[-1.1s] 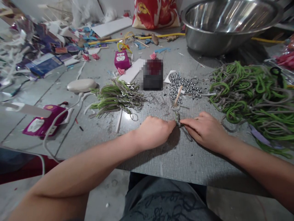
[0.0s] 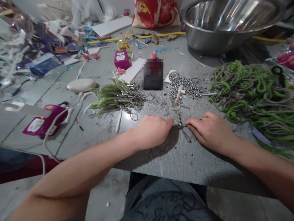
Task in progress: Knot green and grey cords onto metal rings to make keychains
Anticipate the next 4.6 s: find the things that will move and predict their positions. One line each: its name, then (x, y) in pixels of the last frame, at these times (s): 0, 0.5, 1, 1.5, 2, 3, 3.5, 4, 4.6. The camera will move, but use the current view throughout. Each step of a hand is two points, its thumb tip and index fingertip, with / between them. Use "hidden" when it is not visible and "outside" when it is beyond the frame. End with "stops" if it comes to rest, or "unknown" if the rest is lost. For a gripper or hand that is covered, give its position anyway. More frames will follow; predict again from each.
left hand: (167, 127)/(165, 128) (170, 126)/(167, 125) (168, 133)/(166, 136) (165, 134)/(162, 135) (172, 130)/(167, 125) (169, 129)/(165, 129) (172, 125)/(167, 125) (167, 129)/(165, 129) (167, 129)/(165, 130)
right hand: (189, 124)/(189, 126) (183, 128)/(186, 129) (186, 133)/(190, 137) (187, 132)/(190, 134) (183, 130)/(184, 128) (186, 136)/(192, 140) (185, 125)/(186, 125) (187, 125)/(190, 128) (188, 125)/(192, 128)

